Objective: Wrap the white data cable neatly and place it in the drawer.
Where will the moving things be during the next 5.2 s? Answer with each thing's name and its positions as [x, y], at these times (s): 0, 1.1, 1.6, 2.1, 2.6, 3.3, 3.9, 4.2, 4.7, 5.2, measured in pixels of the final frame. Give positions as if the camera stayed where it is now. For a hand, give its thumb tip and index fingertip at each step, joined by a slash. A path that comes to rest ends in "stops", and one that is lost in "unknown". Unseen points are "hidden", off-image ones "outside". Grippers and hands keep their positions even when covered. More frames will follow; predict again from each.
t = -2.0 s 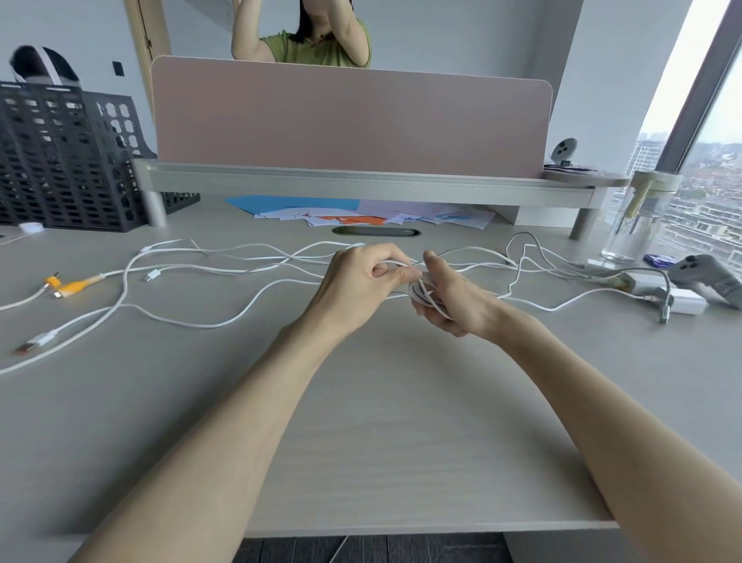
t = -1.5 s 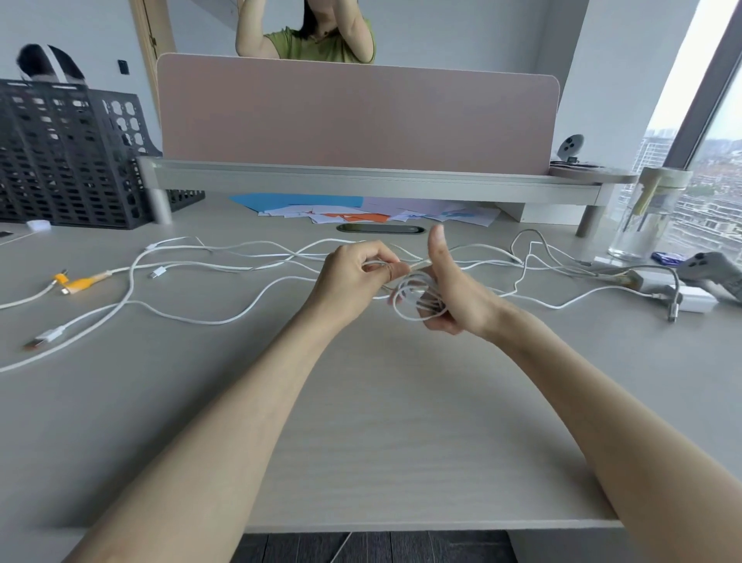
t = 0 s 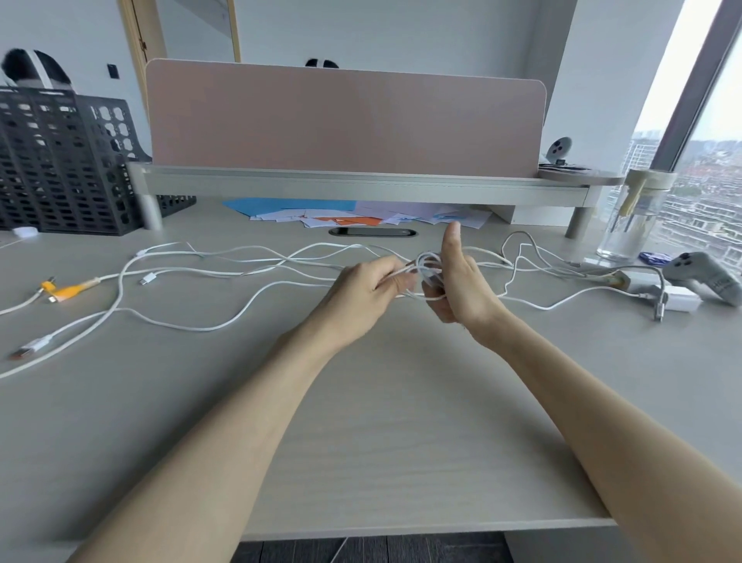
thin white data cable: [427, 269] [419, 276] [428, 267] [452, 256] [419, 296] [440, 286] [398, 281] [421, 274] [439, 270] [419, 273]
left hand: [412, 275]/[402, 292] [411, 249]/[417, 277] [328, 213]/[347, 231] [380, 278]/[396, 240] [382, 288]/[412, 299] [448, 312]/[443, 324] [390, 264]/[397, 269] [402, 288]/[415, 298] [431, 308]/[424, 306] [420, 272]/[420, 292]
right hand: [451, 220]/[436, 284] [381, 278]/[413, 306] [395, 261]/[434, 286] [427, 233]/[437, 273] [412, 234]/[394, 334] [443, 273]/[447, 278] [431, 285]/[419, 252] [443, 242]/[445, 251] [448, 247]/[443, 261] [436, 264]/[435, 263]

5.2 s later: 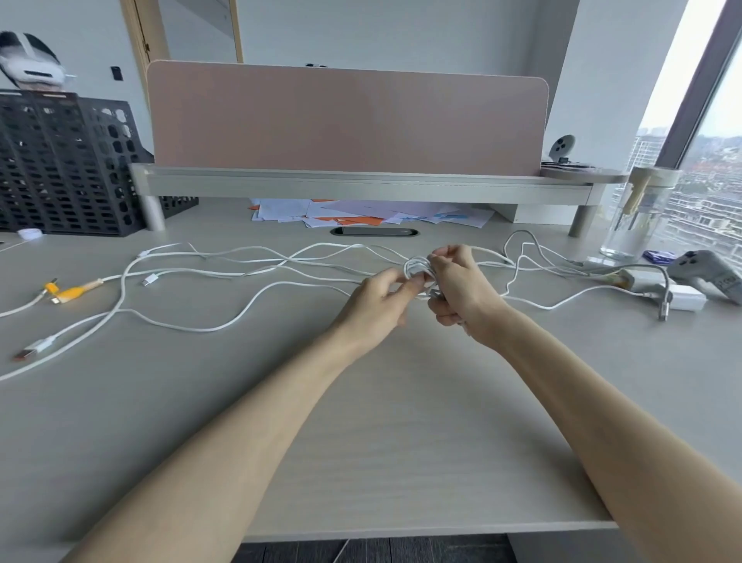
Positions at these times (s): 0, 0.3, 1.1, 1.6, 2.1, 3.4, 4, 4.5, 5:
thin white data cable: [420, 273] [413, 278] [416, 270] [412, 269] [367, 323] [404, 262] [393, 287] [375, 292] [376, 286]
left hand: [421, 272]/[421, 292] [397, 262]/[397, 285] [403, 299]/[390, 307] [394, 309]/[399, 312] [375, 266]/[370, 275] [384, 308]/[405, 309] [387, 256]/[384, 266] [359, 231]/[361, 244] [356, 235]/[353, 246]
right hand: [437, 264]/[436, 263] [412, 235]/[398, 272] [428, 246]/[433, 282] [423, 261]/[415, 279] [398, 316]/[387, 323] [415, 257]/[406, 276] [421, 285]/[415, 293] [391, 290]/[386, 294] [392, 279]/[384, 287]

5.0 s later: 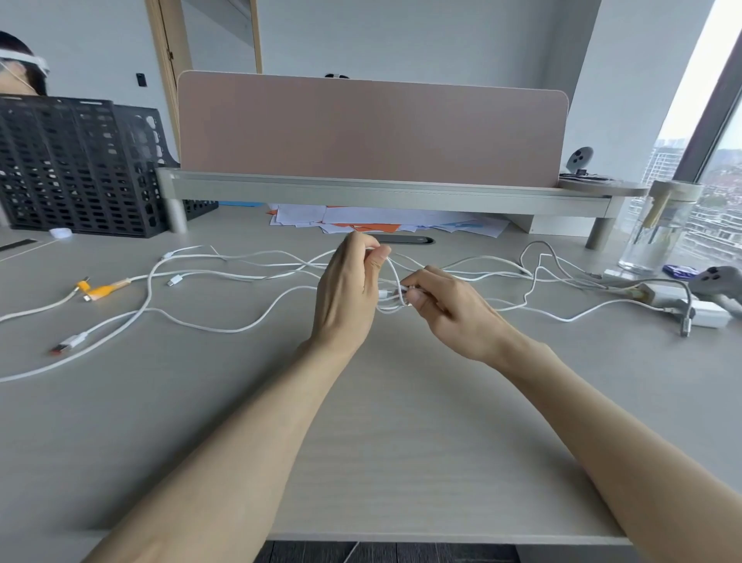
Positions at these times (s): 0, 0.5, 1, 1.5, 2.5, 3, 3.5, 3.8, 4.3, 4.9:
thin white data cable: [397, 294] [402, 282] [405, 271] [405, 281] [397, 290] [409, 288] [445, 262] [449, 268] [453, 260] [415, 275]
left hand: [380, 243]/[375, 253] [396, 248]/[389, 245] [399, 254]/[415, 261] [406, 275]/[418, 275] [419, 291]/[420, 294] [413, 282]/[420, 275] [414, 292]/[411, 273] [442, 308]/[430, 320] [400, 248]/[419, 251] [392, 264]/[402, 258]
right hand: [413, 287]/[404, 295] [421, 278]/[413, 291] [427, 272]/[420, 285] [427, 277]/[423, 287] [419, 290]/[423, 306] [429, 281]/[431, 300] [461, 255]/[449, 272] [463, 266]/[452, 274] [479, 266]/[469, 264] [434, 272]/[427, 274]

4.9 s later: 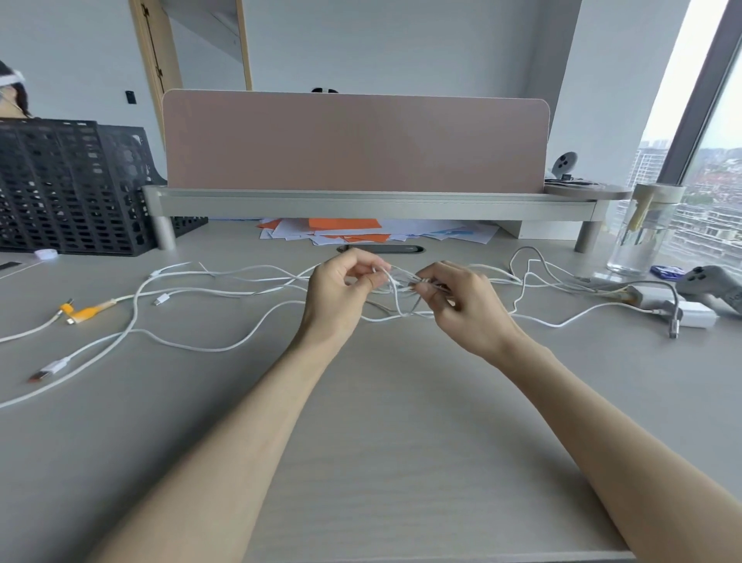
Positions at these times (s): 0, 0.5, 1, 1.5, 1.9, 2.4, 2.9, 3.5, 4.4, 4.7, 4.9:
thin white data cable: [402, 287] [400, 288] [417, 274] [429, 277] [417, 272] [414, 265] [426, 270] [434, 271] [597, 301] outside outside
left hand: [379, 276]/[388, 271] [394, 278]/[376, 272] [393, 273]/[405, 289] [319, 262]/[337, 267] [357, 286]/[364, 271] [405, 318]/[412, 310] [407, 305]/[415, 307] [418, 315]/[426, 308] [569, 280]/[578, 288] outside outside
right hand: [421, 282]/[414, 285] [419, 280]/[408, 293] [434, 273]/[446, 285] [450, 276]/[443, 293] [440, 277]/[431, 290] [429, 279]/[418, 276] [415, 284]/[415, 279] [439, 261]/[461, 263] [647, 286]/[613, 310] outside outside

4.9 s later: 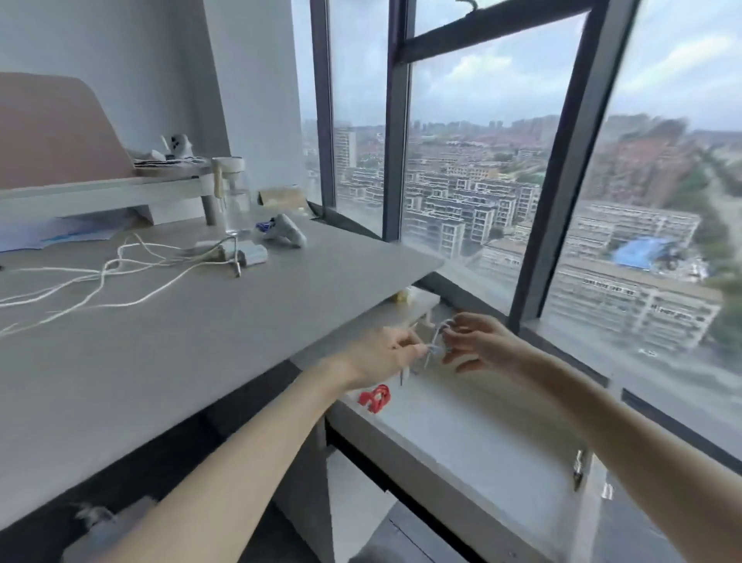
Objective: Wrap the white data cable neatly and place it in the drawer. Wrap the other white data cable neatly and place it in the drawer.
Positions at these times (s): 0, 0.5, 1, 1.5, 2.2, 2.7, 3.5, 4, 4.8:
thin white data cable: [434, 344] [429, 369] [421, 372] [413, 365] [413, 364] [407, 375] [407, 375] hidden hidden
left hand: [429, 347]/[425, 361] [430, 372]/[423, 376] [407, 377]/[411, 369] [401, 366]/[402, 364] [403, 386]/[408, 371] [421, 340]/[434, 344] [23, 332]/[50, 320] [47, 323]/[64, 299] outside
right hand: [441, 333]/[438, 337] [438, 361]/[439, 368] [427, 378]/[423, 375] [430, 376]/[419, 366] [441, 384]/[432, 385] [462, 343]/[449, 340] [132, 324]/[137, 295] [120, 306]/[104, 288] [202, 266]/[212, 255]

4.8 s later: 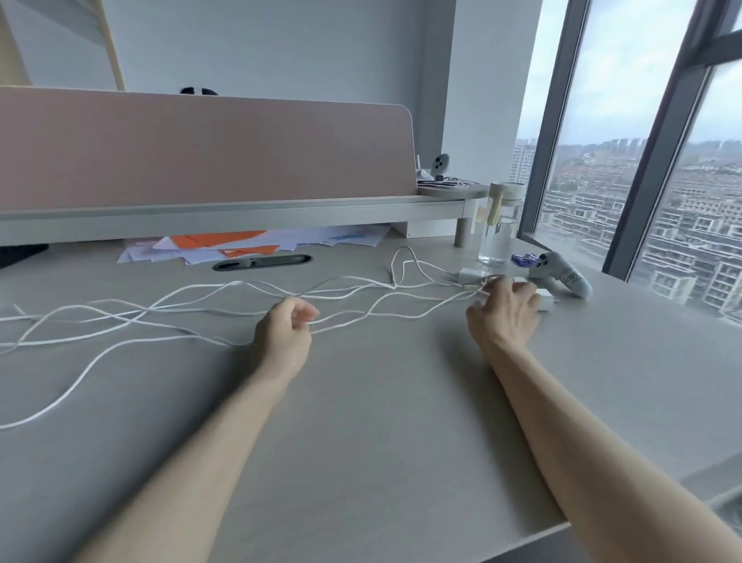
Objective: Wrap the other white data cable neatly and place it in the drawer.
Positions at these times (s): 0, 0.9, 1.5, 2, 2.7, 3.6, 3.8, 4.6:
thick white data cable: [371, 287] [370, 286] [368, 294] [343, 319] [338, 242] [331, 287] [363, 274] [330, 328]
left hand: [293, 330]/[315, 316] [304, 294]/[314, 292] [349, 315]/[353, 284] [259, 350]/[243, 364] [222, 311]/[235, 323] [285, 348]/[283, 373] [289, 348]/[292, 365] [256, 322]/[247, 301]
right hand: [484, 302]/[492, 291] [489, 315]/[489, 299] [388, 306]/[377, 305] [359, 313]/[391, 336] [308, 258]/[287, 276] [272, 289]/[251, 298] [313, 277]/[299, 284] [256, 296]/[268, 365]

